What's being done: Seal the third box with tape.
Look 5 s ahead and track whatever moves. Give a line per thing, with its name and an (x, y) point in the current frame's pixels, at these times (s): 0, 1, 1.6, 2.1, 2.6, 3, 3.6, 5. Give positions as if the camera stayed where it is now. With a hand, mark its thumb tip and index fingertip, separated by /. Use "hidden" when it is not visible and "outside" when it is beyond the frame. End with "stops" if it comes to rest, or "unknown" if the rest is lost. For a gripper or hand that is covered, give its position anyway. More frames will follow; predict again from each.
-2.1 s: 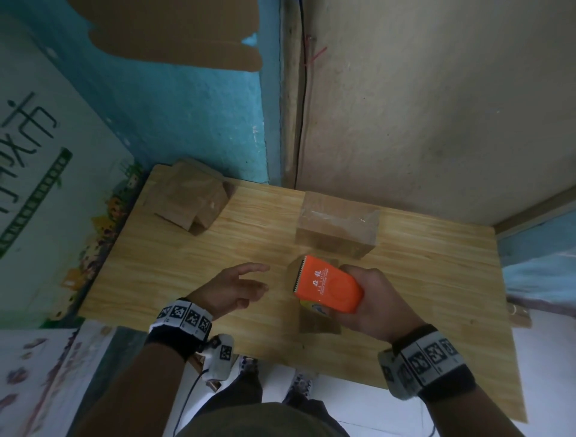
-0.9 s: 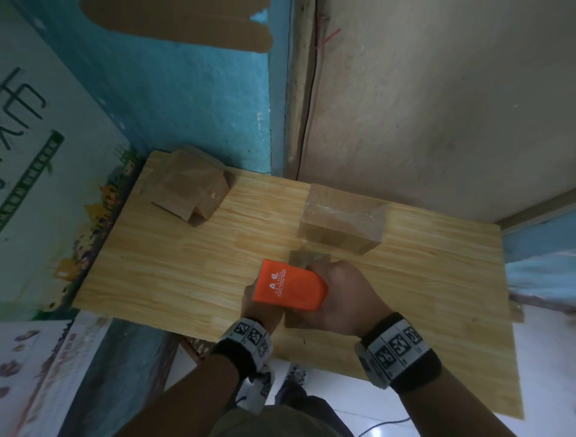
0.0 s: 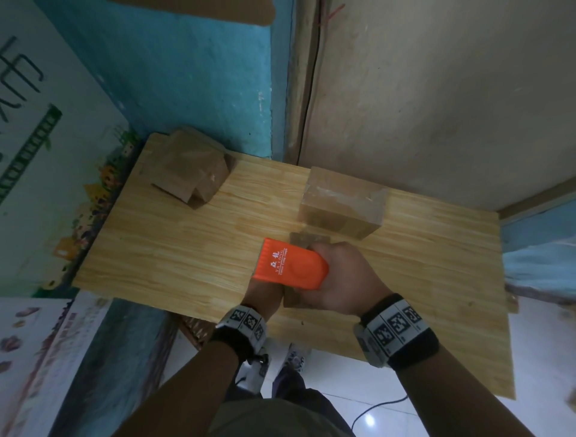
orange tape dispenser: (292, 265) (293, 262) (356, 277) (369, 295) (374, 292) (379, 292) (386, 294) (384, 280)
small brown cardboard box: (304, 275) (306, 271) (313, 265) (322, 268) (322, 262) (318, 257) (315, 251) (321, 245)
left hand: (285, 267)/(288, 275) (306, 316)/(302, 278) (304, 312)/(308, 236) (302, 312)/(310, 235) (301, 307)/(310, 231) (300, 306)/(311, 230) (296, 300)/(311, 226) (315, 297)/(319, 233)
right hand: (294, 295)/(304, 272) (291, 291)/(296, 258) (366, 307)/(371, 288) (370, 322)/(372, 307) (375, 319)/(373, 297) (379, 318)/(380, 298) (387, 326)/(392, 303) (357, 288)/(386, 278)

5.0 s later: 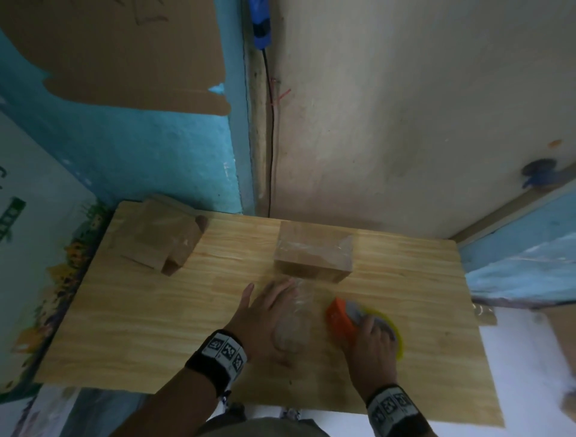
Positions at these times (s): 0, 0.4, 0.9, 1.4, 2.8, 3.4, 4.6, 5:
orange tape dispenser: (362, 326) (362, 337) (368, 344) (368, 344) (355, 319) (348, 312) (301, 307) (298, 306)
small brown cardboard box: (292, 314) (289, 305) (289, 308) (322, 308) (288, 302) (296, 308) stops
left hand: (297, 356)/(294, 287) (294, 322)/(251, 273) (297, 307)/(301, 307) (308, 302)/(298, 286) (297, 324)/(282, 276) (299, 319)/(297, 278) (270, 300)/(276, 284) (259, 291)/(241, 269)
right hand: (339, 336)/(364, 320) (329, 323)/(334, 326) (299, 314)/(297, 331) (305, 333)/(329, 312) (353, 340)/(353, 335) (361, 277)/(353, 289) (303, 276)/(320, 304) (303, 276)/(318, 302)

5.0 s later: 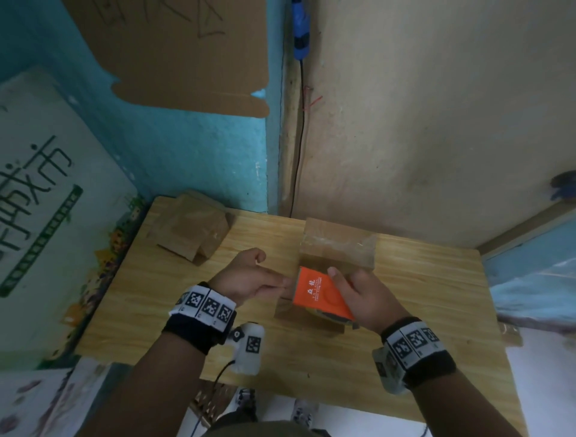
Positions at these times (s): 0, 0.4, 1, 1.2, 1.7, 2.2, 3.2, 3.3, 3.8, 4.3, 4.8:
orange tape dispenser: (324, 295) (334, 287) (330, 281) (329, 281) (323, 281) (320, 279) (333, 279) (332, 278) (324, 278) (323, 277) (322, 294)
left hand: (286, 281)/(269, 260) (236, 264)/(227, 259) (261, 260)/(251, 253) (275, 261)/(266, 257) (286, 272)/(276, 265) (286, 277)/(286, 275) (278, 263)/(276, 254) (282, 267)/(277, 257) (288, 278)/(292, 275) (295, 272)/(297, 280) (276, 328)/(280, 308)
right hand: (329, 268)/(341, 296) (337, 259)/(351, 295) (337, 255)/(350, 294) (336, 257)/(349, 293) (328, 261)/(348, 292) (327, 259)/(346, 288) (344, 258)/(352, 292) (341, 257)/(350, 291) (333, 264)/(343, 277) (330, 259)/(346, 286) (322, 273)/(347, 298)

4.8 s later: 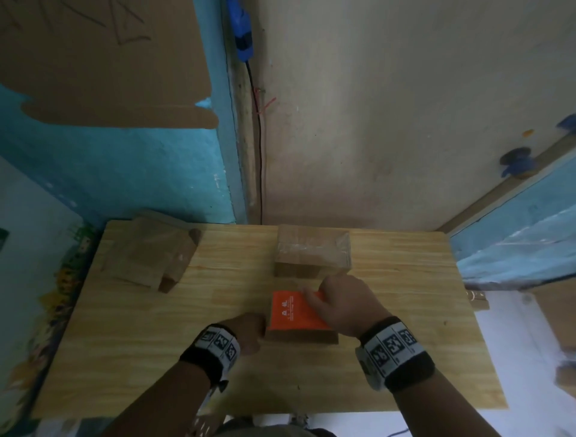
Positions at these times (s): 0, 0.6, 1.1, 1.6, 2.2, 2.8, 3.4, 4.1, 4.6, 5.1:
orange tape dispenser: (301, 311) (313, 312) (341, 315) (386, 322) (398, 319) (365, 317) (364, 310) (382, 330) (372, 331) (398, 309)
small brown cardboard box: (300, 332) (308, 334) (309, 327) (319, 319) stops
left hand: (259, 346)/(262, 323) (296, 334)/(290, 286) (295, 336)/(293, 287) (295, 337)/(292, 287) (298, 334)/(292, 287) (296, 335)/(290, 287) (295, 336)/(289, 287) stops
right hand: (298, 286)/(327, 307) (305, 285)/(330, 300) (327, 303)/(358, 307) (372, 319)/(396, 320) (381, 316)/(403, 318) (350, 328)/(371, 307) (346, 313)/(366, 306) (359, 323)/(389, 332) (352, 329)/(381, 332) (377, 297)/(407, 319)

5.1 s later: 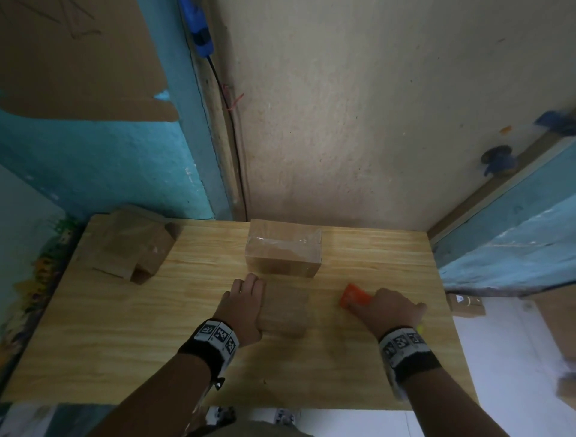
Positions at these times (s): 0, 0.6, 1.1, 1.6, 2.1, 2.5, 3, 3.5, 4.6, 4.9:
orange tape dispenser: (365, 305) (347, 290) (328, 279) (297, 299) (294, 306) (300, 311) (303, 314) (294, 315) (309, 308) (301, 309)
small brown cardboard box: (281, 310) (281, 312) (281, 312) (288, 356) stops
left hand: (260, 333)/(262, 283) (267, 336)/(261, 286) (270, 339)/(257, 286) (306, 359)/(275, 337) (255, 289)/(266, 299) (269, 302)/(280, 294) (260, 305)/(272, 285) (261, 295)/(261, 294) (232, 271)/(232, 268) (246, 281)/(251, 282)
right hand: (345, 293)/(375, 315) (337, 267)/(355, 306) (323, 253)/(331, 288) (282, 279)/(304, 310) (276, 301)/(303, 318) (283, 309)/(304, 321) (287, 310)/(307, 323) (278, 317)/(303, 327) (295, 301)/(324, 325) (288, 307)/(319, 325)

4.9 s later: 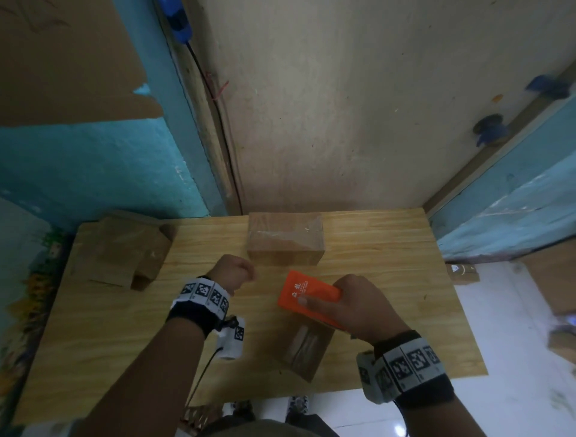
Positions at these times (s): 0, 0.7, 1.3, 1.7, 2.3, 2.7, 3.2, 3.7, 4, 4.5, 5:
orange tape dispenser: (312, 300) (297, 299) (296, 299) (296, 299) (296, 300) (355, 320) (358, 337) (396, 362) (384, 344) (372, 336) (354, 319)
small brown cardboard box: (304, 345) (304, 345) (304, 345) (304, 345) (305, 350) (305, 336) (304, 335) (307, 327) (304, 313) stops
left hand: (252, 276)/(256, 277) (288, 308)/(291, 301) (299, 302)/(295, 303) (296, 326)/(292, 324) (325, 338)/(314, 313) (320, 333)/(313, 307) (323, 336)/(302, 296) (318, 328)/(306, 293) (314, 312)/(302, 280) (317, 312)/(303, 276) (315, 310)/(310, 285)
right hand: (300, 300)/(331, 313) (281, 297)/(322, 301) (281, 298)/(325, 305) (281, 298)/(326, 304) (282, 300)/(325, 305) (337, 314)/(364, 324) (349, 332)/(363, 357) (384, 353)/(399, 383) (372, 334)/(387, 362) (357, 319)/(380, 347) (338, 306)/(369, 321)

